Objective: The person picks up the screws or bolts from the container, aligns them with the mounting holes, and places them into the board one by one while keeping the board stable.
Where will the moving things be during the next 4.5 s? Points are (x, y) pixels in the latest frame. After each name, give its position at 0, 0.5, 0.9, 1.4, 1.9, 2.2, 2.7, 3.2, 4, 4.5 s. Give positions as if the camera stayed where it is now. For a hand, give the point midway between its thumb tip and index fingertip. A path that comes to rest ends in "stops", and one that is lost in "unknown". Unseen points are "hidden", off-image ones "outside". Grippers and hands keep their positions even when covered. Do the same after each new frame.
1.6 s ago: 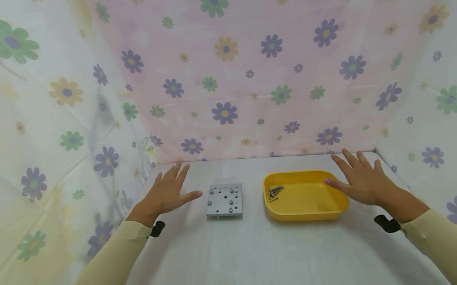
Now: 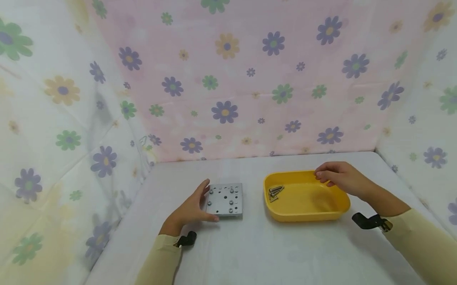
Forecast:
right hand: (309, 174) (301, 174) (293, 176) (285, 178) (281, 179) (278, 182) (275, 186) (274, 189) (277, 193) (278, 193)

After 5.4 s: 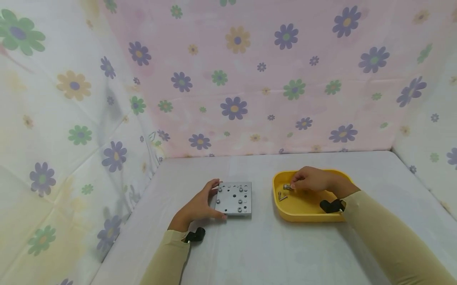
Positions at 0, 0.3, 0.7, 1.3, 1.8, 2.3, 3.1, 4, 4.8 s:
silver socket-head bolt: (288, 186) (287, 187) (288, 188) (291, 182) (290, 179) (290, 174) (294, 166) (273, 168) (253, 177)
right hand: (288, 188) (286, 189) (284, 189) (285, 183) (283, 179) (285, 176) (288, 166) (268, 167) (247, 177)

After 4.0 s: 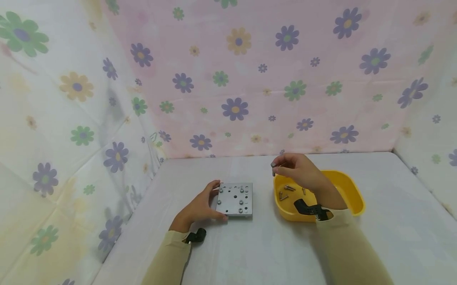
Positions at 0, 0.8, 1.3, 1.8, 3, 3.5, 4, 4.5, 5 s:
silver socket-head bolt: (273, 169) (253, 178) (248, 182) (240, 183) (235, 190) stops
right hand: (269, 168) (248, 178) (242, 181) (235, 183) (230, 190) (230, 190) (230, 191) stops

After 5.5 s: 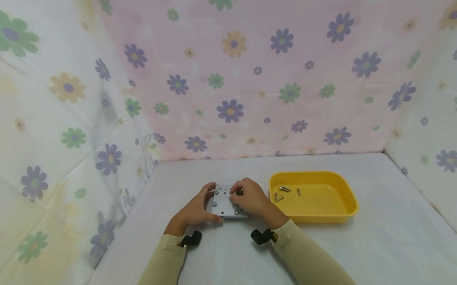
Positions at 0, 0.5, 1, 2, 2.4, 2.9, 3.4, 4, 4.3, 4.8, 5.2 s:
right hand: (226, 196) (226, 195) (227, 191) (245, 184) (251, 183) (265, 179) (276, 180) (284, 184) (283, 187) (281, 190) (281, 192)

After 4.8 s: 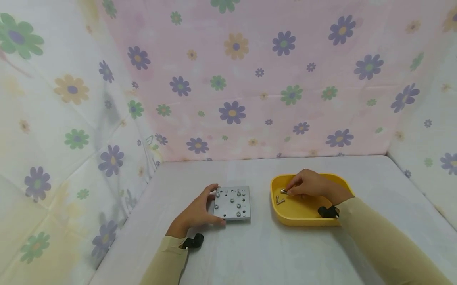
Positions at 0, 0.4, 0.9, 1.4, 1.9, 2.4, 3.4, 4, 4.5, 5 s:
silver socket-head bolt: (286, 192) (286, 192) (288, 193) (288, 193) (289, 194) (288, 194) (286, 187) (286, 183) (286, 179) (282, 180)
right hand: (282, 192) (283, 194) (286, 196) (286, 196) (286, 196) (285, 196) (283, 190) (280, 183) (280, 181) (276, 182)

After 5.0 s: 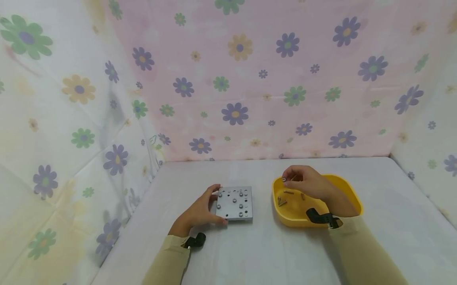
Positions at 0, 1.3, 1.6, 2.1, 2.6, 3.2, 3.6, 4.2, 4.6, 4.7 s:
silver socket-head bolt: (285, 180) (262, 194) (258, 197) (253, 200) (247, 204) (244, 206) stops
right hand: (278, 182) (256, 198) (253, 200) (247, 202) (241, 205) (239, 208) stops

